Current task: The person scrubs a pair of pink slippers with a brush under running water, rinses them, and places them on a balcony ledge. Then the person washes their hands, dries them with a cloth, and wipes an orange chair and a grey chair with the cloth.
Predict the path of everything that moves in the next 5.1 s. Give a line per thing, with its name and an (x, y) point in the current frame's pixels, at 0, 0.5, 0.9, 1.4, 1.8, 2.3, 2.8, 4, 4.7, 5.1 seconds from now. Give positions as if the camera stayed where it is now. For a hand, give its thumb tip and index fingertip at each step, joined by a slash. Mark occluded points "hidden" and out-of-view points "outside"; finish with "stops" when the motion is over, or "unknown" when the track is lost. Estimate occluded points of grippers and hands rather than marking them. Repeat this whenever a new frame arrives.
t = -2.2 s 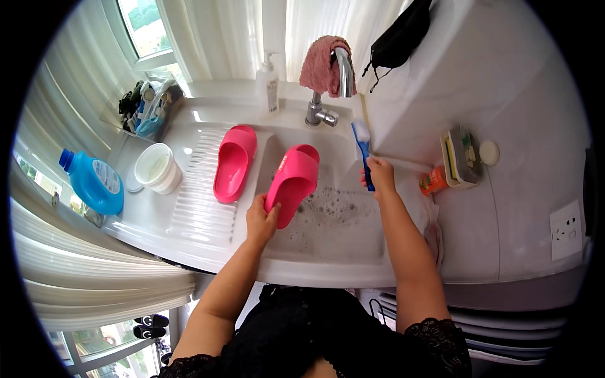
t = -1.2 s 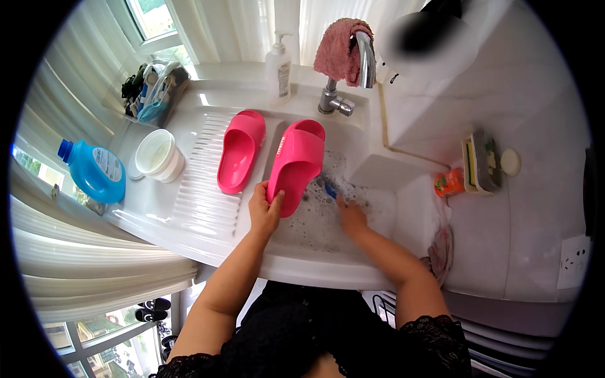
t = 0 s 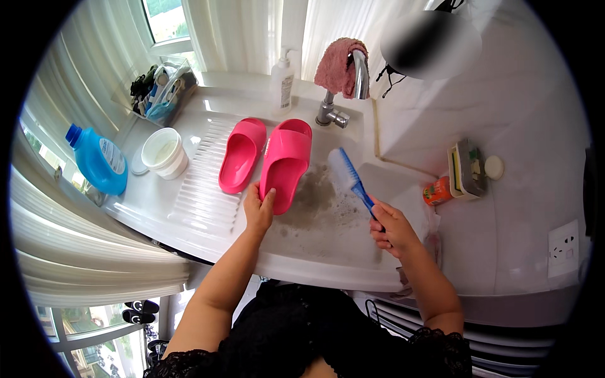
pink slipper: (285, 164) (286, 167) (287, 167) (295, 171) (297, 174) (289, 169) (295, 169) (299, 172) (314, 190) (321, 163)
blue scrub brush: (355, 183) (351, 183) (350, 188) (383, 162) (381, 146) stops
left hand: (272, 189)/(265, 184) (272, 189)/(265, 185) (274, 189)/(267, 185) (279, 192)/(271, 186) (279, 195)/(272, 188) (273, 193)/(265, 187) (277, 194)/(270, 188) (279, 194)/(273, 187) (289, 204)/(288, 201) (307, 165)/(309, 176)
right hand: (375, 208)/(366, 196) (363, 216)/(362, 196) (360, 224)/(359, 205) (385, 170)/(373, 174) (392, 167)/(384, 176) (339, 129)/(346, 128) (303, 207)/(302, 201) (332, 112)/(342, 115) (331, 145)/(331, 151) (328, 120)/(331, 112)

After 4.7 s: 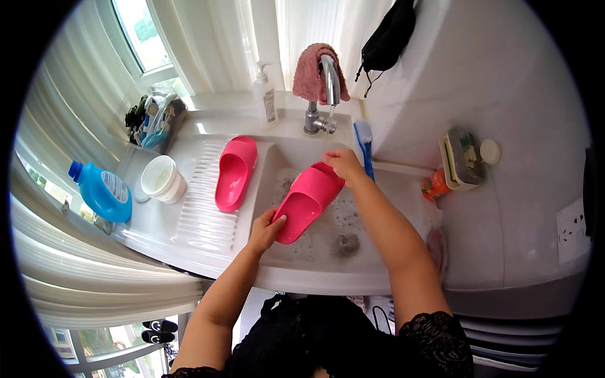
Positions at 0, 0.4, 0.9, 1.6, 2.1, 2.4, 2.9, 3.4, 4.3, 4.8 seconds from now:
pink slipper: (308, 200) (313, 172) (311, 170) (322, 164) (309, 172) (325, 171) (318, 171) (312, 158) (308, 168) (303, 205)
left hand: (285, 217)/(285, 214) (299, 176)/(303, 187) (298, 174)/(299, 179) (308, 171)/(303, 180) (302, 183)/(287, 161) (328, 193)/(313, 155) (320, 208)/(297, 172) (298, 173)/(294, 180) (319, 204)/(314, 184) (301, 211)/(305, 211)
right hand: (320, 153)/(322, 159) (311, 130)/(314, 121) (322, 123)/(323, 135) (316, 170)/(343, 149) (316, 176)/(326, 154) (337, 149)/(333, 149) (338, 145)/(327, 149) (331, 123)/(325, 124) (305, 157)/(318, 137) (237, 177)/(259, 163)

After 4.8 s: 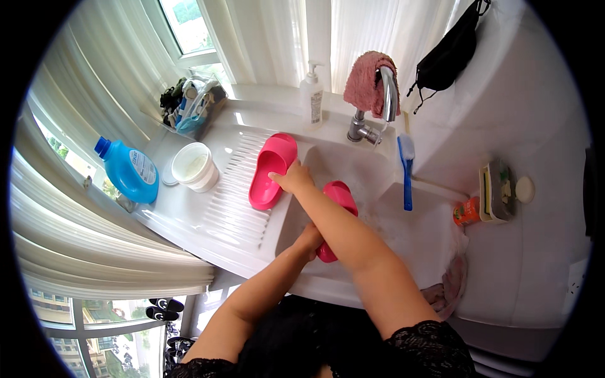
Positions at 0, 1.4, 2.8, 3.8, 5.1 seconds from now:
pink slipper: (338, 213) (292, 193) (273, 182) stops
pink slipper: (272, 171) (365, 185) (375, 183) (364, 161) (361, 159)
left hand: (335, 218)/(338, 218) (286, 213)/(279, 194) (371, 150)/(370, 147) (351, 150)/(342, 136) (357, 186)/(348, 176)
right hand: (274, 175)/(297, 163) (374, 195)/(377, 184) (373, 196)/(379, 187) (374, 166)/(375, 160) (372, 156)/(364, 155)

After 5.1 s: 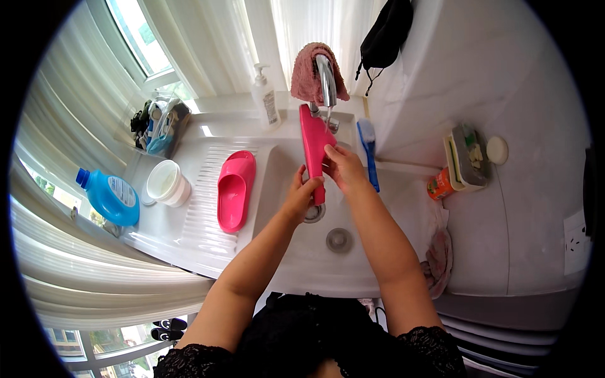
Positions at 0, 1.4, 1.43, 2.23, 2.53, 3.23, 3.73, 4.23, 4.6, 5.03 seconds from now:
pink slipper: (235, 190) (235, 190) (235, 190) (308, 165) (305, 155) (305, 158) (331, 165) (339, 182) (322, 171) (310, 155)
pink slipper: (316, 149) (334, 165) (335, 165) (349, 177) (344, 175) (332, 195) (309, 189) (306, 191) (317, 215) (328, 187)
left hand: (319, 177)/(311, 169) (245, 182)/(245, 183) (240, 179)/(242, 181) (304, 174)/(319, 175) (297, 160)/(312, 157) (301, 167)/(313, 165) (341, 183)/(331, 186) (351, 210)/(337, 203) (321, 183)/(314, 190) (298, 153)/(323, 158)
right hand: (329, 145)/(322, 146) (337, 157)/(353, 151) (335, 158)/(352, 151) (354, 165)/(369, 159) (359, 157)/(371, 151) (343, 157)/(352, 154) (354, 197)/(355, 191) (346, 226)/(341, 222) (338, 208)/(339, 202) (342, 160)/(330, 157)

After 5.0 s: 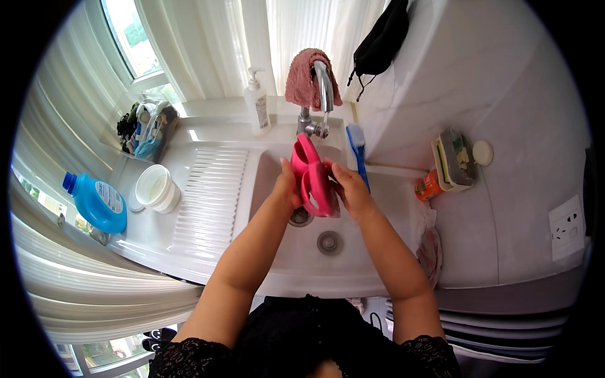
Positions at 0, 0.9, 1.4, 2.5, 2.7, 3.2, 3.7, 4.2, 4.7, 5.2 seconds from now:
pink slipper: (303, 159) (280, 165) (291, 162) (279, 167) (271, 165) (272, 179) (267, 167) (238, 205) (151, 367) outside
pink slipper: (320, 190) (317, 167) (331, 171) (295, 205) (286, 204) (281, 223) (287, 220) (275, 238) (154, 354) outside
left hand: (289, 157)/(313, 161) (284, 157)/(291, 153) (302, 158)/(306, 160) (272, 173)/(288, 172) (270, 173)/(281, 170) (252, 176)/(272, 176) (248, 174)/(273, 170) (218, 222)/(244, 210) (154, 377)/(151, 359) outside
right hand: (335, 164)/(322, 161) (322, 140)/(332, 130) (331, 148)/(347, 135) (324, 121)/(323, 124) (313, 154)/(316, 152) (334, 198)/(333, 200) (340, 215)/(341, 212) (291, 243)/(295, 207) (176, 370)/(152, 361) outside

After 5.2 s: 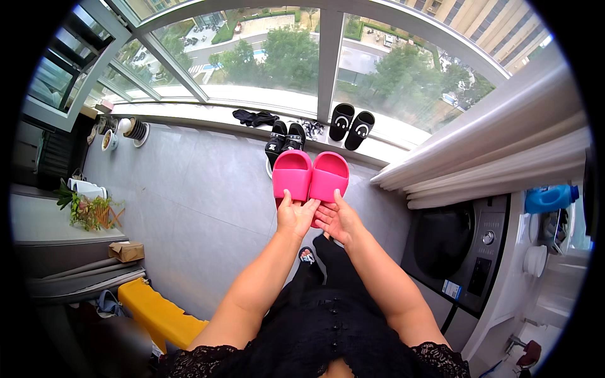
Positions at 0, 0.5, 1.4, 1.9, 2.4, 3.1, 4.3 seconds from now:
pink slipper: (292, 177) (254, 123) (259, 149) (260, 160) (273, 162) stops
pink slipper: (328, 180) (296, 130) (309, 156) (306, 165) (304, 161) (305, 155) (305, 155)
left hand: (285, 188)/(299, 181) (244, 145)/(255, 143) (250, 162)/(255, 164) (253, 173)/(257, 172) (271, 176)/(274, 177) (274, 174)/(274, 177) (230, 189)/(228, 189)
right hand: (336, 190)/(321, 200) (312, 136)/(300, 139) (323, 163)/(317, 161) (318, 170)/(315, 168) (316, 165)/(310, 165) (314, 160)/(312, 167) (311, 180)/(304, 183)

